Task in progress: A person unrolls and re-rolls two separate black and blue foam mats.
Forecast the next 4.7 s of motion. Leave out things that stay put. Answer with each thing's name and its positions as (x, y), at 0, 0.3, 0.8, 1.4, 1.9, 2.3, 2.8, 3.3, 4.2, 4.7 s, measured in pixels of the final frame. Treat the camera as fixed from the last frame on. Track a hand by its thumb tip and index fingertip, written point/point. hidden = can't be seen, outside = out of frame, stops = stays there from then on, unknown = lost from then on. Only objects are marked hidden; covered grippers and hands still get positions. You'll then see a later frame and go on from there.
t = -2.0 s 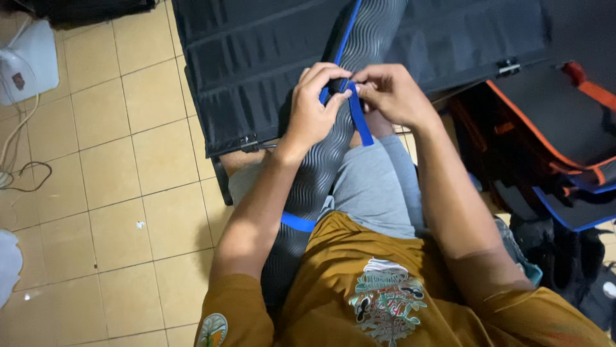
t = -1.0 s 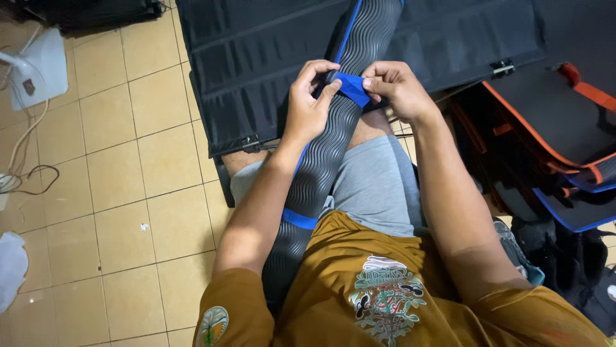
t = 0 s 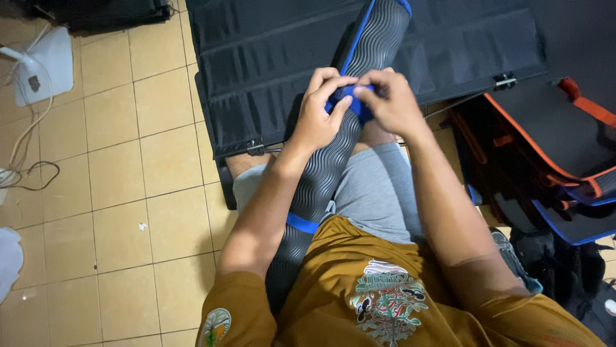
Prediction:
rolled black foam mat with blue trim and straps: (327, 154) (329, 154) (330, 155) (330, 155) (326, 149) (325, 148) (305, 56) (312, 59) (335, 51) (338, 45)
left hand: (350, 95)/(357, 78) (353, 95)/(355, 82) (350, 92)/(352, 80) (344, 86)/(346, 73) (341, 119)/(323, 65) (321, 193)/(293, 143) (318, 71)/(283, 58) (319, 129)/(306, 106) (348, 119)/(343, 119) (350, 106)/(344, 92)
right hand: (355, 90)/(356, 92) (361, 87)/(361, 92) (366, 84)/(371, 93) (376, 79)/(383, 90) (380, 71)/(385, 80) (375, 82)/(384, 71) (330, 113)/(329, 93) (353, 108)/(332, 96) (374, 98)/(372, 87) (365, 88)/(363, 82)

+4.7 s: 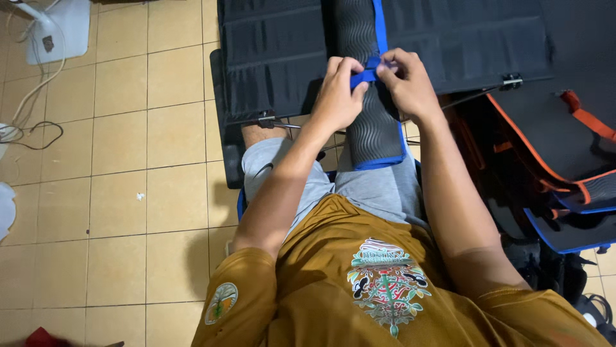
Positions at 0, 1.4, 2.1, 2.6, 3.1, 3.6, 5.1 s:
rolled black foam mat with blue trim and straps: (360, 24) (353, 29) (353, 32) (347, 35) (341, 41) (346, 38) (347, 40)
left hand: (364, 86)/(360, 71) (342, 90)/(323, 66) (364, 102)/(349, 76) (326, 78)/(320, 88) (327, 77)/(318, 94) (330, 82)/(337, 88) (366, 89)/(359, 65)
right hand: (380, 69)/(379, 64) (412, 48)/(415, 53) (386, 67)/(390, 68) (349, 86)/(336, 76) (352, 93)/(327, 75) (348, 84)/(344, 78) (370, 72)/(374, 78)

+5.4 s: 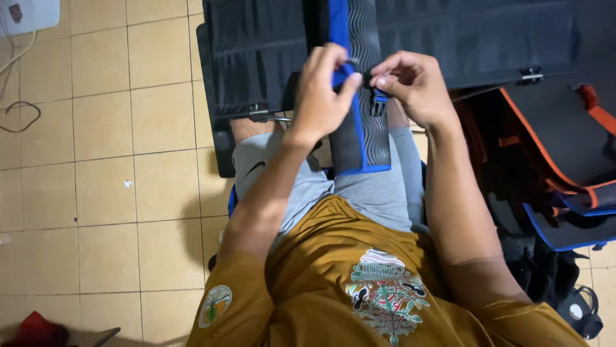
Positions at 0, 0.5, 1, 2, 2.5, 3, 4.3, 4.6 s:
rolled black foam mat with blue trim and straps: (351, 24) (336, 15) (327, 13) (329, 18) (331, 15) (333, 15) (331, 12) (328, 12)
left hand: (356, 75)/(347, 64) (344, 103)/(330, 53) (343, 90)/(352, 82) (357, 105)/(360, 83) (355, 104)/(358, 83) (349, 99)/(353, 82) (344, 92)/(347, 78) (347, 93)/(350, 76)
right hand: (373, 81)/(375, 75) (365, 79)/(374, 64) (351, 92)/(352, 70) (352, 87)/(351, 91) (367, 89)/(366, 97) (350, 94)/(357, 96) (400, 77)/(409, 82) (393, 89)/(391, 85)

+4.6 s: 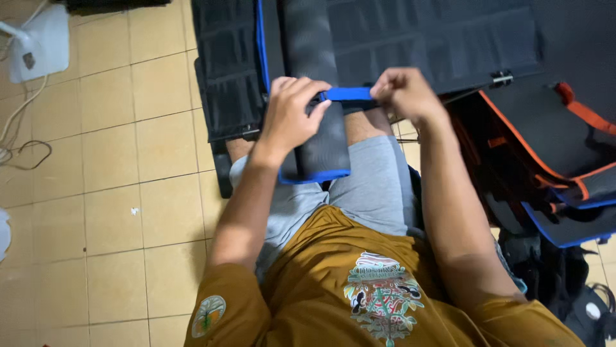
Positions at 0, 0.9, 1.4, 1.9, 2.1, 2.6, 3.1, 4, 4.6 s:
rolled black foam mat with blue trim and straps: (305, 34) (288, 47) (286, 66) (300, 45) (306, 42) (328, 47) (313, 58) (331, 62) (316, 57)
left hand: (328, 104)/(330, 88) (315, 130)/(266, 87) (306, 124)/(256, 70) (313, 83)/(283, 58) (323, 80)/(290, 51) (309, 94)/(285, 50) (293, 79)/(284, 73) (300, 83)/(290, 66) (339, 75)/(290, 42)
right hand: (374, 98)/(372, 95) (318, 93)/(303, 98) (382, 65)/(374, 53) (346, 42)/(347, 30) (320, 44)/(325, 29) (339, 83)/(345, 54) (354, 127)/(350, 72) (351, 136)/(376, 72) (347, 139)/(332, 121)

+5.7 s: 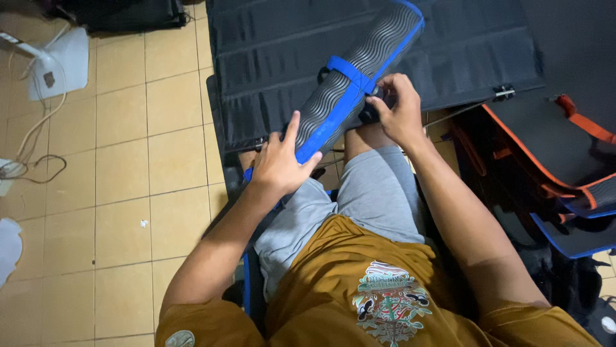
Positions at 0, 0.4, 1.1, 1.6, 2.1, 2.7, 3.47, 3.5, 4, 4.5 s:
rolled black foam mat with blue trim and straps: (318, 125) (309, 117) (341, 96) (370, 92) (358, 89) (338, 82) (360, 98) (361, 99) (354, 101) (344, 97)
left hand: (320, 156)/(295, 112) (279, 93)/(286, 94) (367, 128)/(358, 111) (339, 122)/(312, 88) (349, 144)/(304, 90) (339, 141)/(296, 80) (335, 103)/(333, 90) (325, 98)/(335, 93) (338, 115)/(342, 111) (355, 108)/(309, 67)
right hand: (368, 98)/(380, 86) (333, 120)/(376, 71) (342, 107)/(365, 68) (384, 106)/(391, 89) (402, 105)/(398, 101) (351, 67)/(380, 43) (380, 61)/(360, 68) (382, 63)/(362, 69) (368, 70)/(378, 60) (355, 66)/(370, 35)

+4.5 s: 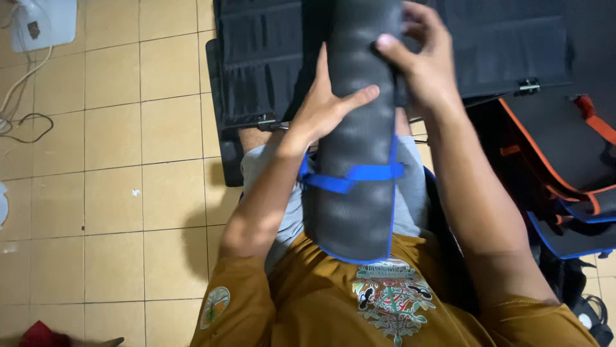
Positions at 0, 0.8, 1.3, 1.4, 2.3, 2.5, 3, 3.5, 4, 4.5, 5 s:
rolled black foam mat with blue trim and straps: (362, 77) (345, 69) (323, 69) (324, 67) (357, 73) (358, 77) (356, 78) (349, 79) (348, 79) (346, 80) (343, 81)
left hand: (375, 90)/(326, 39) (340, 74)/(307, 50) (341, 79)/(296, 29) (337, 86)/(299, 30) (363, 89)/(348, 30) (370, 79)/(357, 21) (366, 3)/outside (354, 5)/outside (349, 7)/outside (348, 8)/outside (333, 9)/outside
right hand: (379, 42)/(399, 8) (355, 85)/(357, 60) (348, 97)/(341, 78) (348, 91)/(356, 58) (391, 20)/outside (379, 7)/outside (383, 7)/outside (373, 8)/outside (371, 6)/outside (373, 10)/outside (411, 21)/outside

